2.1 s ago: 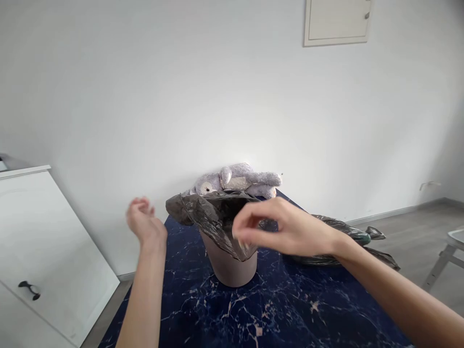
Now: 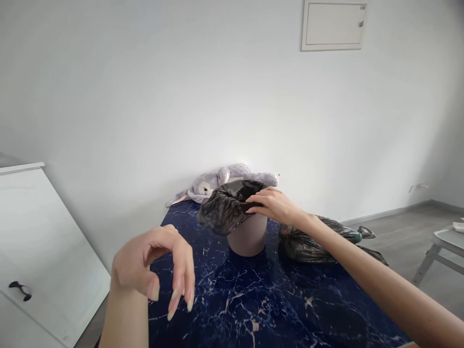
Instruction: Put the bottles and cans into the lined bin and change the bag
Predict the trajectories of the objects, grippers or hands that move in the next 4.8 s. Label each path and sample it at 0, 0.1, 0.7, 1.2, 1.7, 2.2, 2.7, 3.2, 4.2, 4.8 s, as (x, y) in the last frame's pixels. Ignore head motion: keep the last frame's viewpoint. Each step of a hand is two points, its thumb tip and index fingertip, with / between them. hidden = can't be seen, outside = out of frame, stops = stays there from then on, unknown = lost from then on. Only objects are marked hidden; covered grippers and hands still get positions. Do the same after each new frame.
small mauve waste bin: (246, 230) (257, 221) (290, 203) stops
black bin liner: (232, 203) (244, 194) (290, 181) stops
left hand: (155, 301)/(178, 299) (160, 293)/(180, 290) (217, 243)/(223, 241) (230, 245)/(229, 250) stops
right hand: (248, 210)/(245, 204) (258, 201)/(255, 195) (266, 207)/(258, 195) (242, 248)/(239, 238) stops

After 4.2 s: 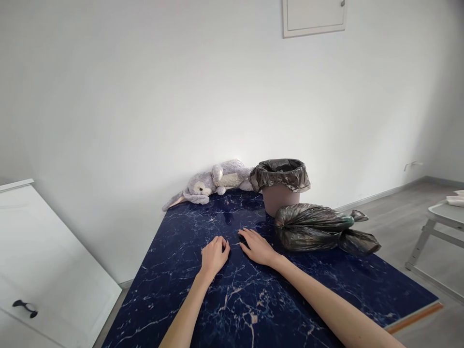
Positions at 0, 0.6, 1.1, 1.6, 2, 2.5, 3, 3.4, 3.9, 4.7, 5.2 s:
loose black garbage bag: (318, 228) (318, 228) (318, 228) (318, 228) (318, 228) (318, 228) (316, 228) (239, 229) (240, 226) (241, 228) (235, 228)
left hand: (226, 242)/(225, 249) (226, 242)/(225, 249) (226, 242)/(225, 249) (226, 242)/(225, 249) (226, 242)/(225, 249) (226, 243)/(225, 250) (227, 242)/(225, 250) (217, 232)/(219, 232) (236, 248)/(235, 240) (228, 234)/(227, 240) (203, 227)/(199, 226)
right hand: (241, 244)/(237, 233) (241, 244)/(237, 236) (240, 244)/(237, 236) (241, 244)/(237, 236) (240, 244)/(237, 235) (248, 246)/(239, 235) (344, 220)/(339, 218) (275, 238)/(267, 238) (250, 250)/(244, 244) (267, 226)/(267, 227) (266, 227)/(271, 217)

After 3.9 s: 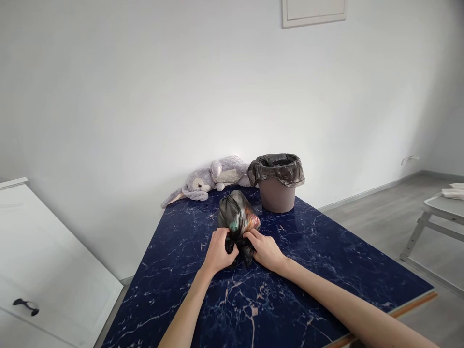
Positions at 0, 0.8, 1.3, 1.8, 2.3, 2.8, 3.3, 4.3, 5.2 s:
loose black garbage bag: (239, 221) (240, 223) (234, 223) (238, 223) (227, 229) (230, 226) (228, 233) (226, 230) (222, 243)
left hand: (235, 244)/(234, 235) (227, 229)/(226, 235) (201, 224)/(197, 222) (218, 230)/(223, 231) (195, 217)/(202, 228) (213, 241)/(217, 233) (220, 259)/(222, 262) (221, 238)/(220, 225) (221, 248)/(223, 242)
right hand: (249, 245)/(243, 239) (266, 221)/(266, 222) (264, 221)/(269, 212) (264, 223)/(263, 221) (258, 229)/(254, 222) (244, 262)/(244, 265) (248, 247)/(245, 246) (250, 247)/(251, 248) (253, 235)/(254, 237)

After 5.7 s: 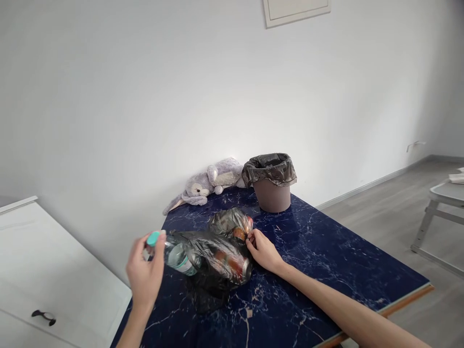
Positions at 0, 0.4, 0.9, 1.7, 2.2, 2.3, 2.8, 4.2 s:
loose black garbage bag: (220, 256) (215, 259) (213, 263) (221, 249) (220, 247) (221, 249) (218, 249) (215, 265)
clear bottle with teal cap: (174, 254) (134, 262) (139, 272) stops
orange soda can: (231, 264) (231, 264) (231, 264) (231, 264) (230, 270) (230, 274) (207, 278) (134, 305)
left hand: (162, 237)/(159, 236) (123, 238)/(120, 238) (138, 251)/(104, 250) (205, 262)/(209, 252) (235, 282)/(231, 255) (236, 289)/(229, 264) (210, 290)/(199, 261) (226, 324)/(234, 299)
right hand: (249, 241)/(249, 241) (249, 243)/(249, 241) (249, 243)/(249, 241) (249, 243)/(249, 242) (249, 243)/(249, 242) (248, 242)/(249, 242) (234, 292)/(225, 264) (246, 262)/(239, 263)

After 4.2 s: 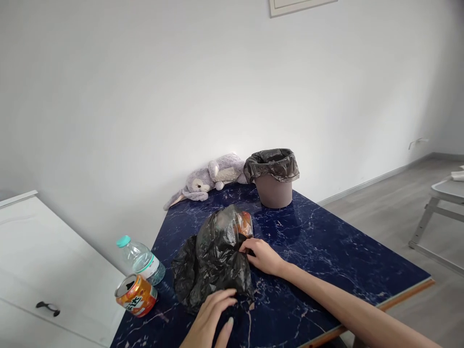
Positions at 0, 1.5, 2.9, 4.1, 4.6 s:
loose black garbage bag: (216, 258) (217, 252) (229, 240) stops
clear bottle with teal cap: hidden hidden (151, 256) (164, 252) (164, 252)
left hand: (228, 315)/(236, 291) (212, 254)/(214, 244) (140, 262)/(124, 250) (200, 237)/(200, 232) (247, 237)/(252, 229)
right hand: (247, 256)/(241, 257) (236, 262)/(244, 263) (274, 212)/(275, 218) (266, 215)/(267, 222) (259, 221)/(265, 228)

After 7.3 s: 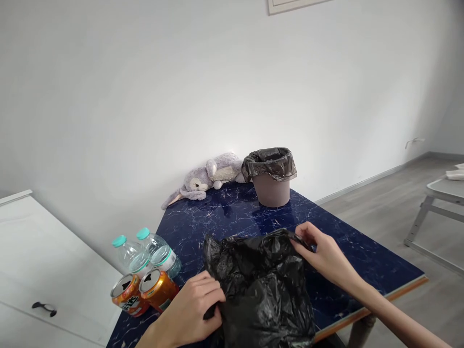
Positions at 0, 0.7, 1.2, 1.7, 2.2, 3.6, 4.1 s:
loose black garbage bag: (261, 285) (252, 288) (250, 288) (252, 288) (242, 274) hidden (272, 268)
left hand: (215, 306)/(220, 312) (238, 287)/(235, 257) (232, 313)/(238, 280) unknown
right hand: (290, 243)/(296, 245) (268, 293)/(261, 261) (281, 278)/(272, 250) (319, 324)/(295, 292) (289, 255)/(286, 250) unknown

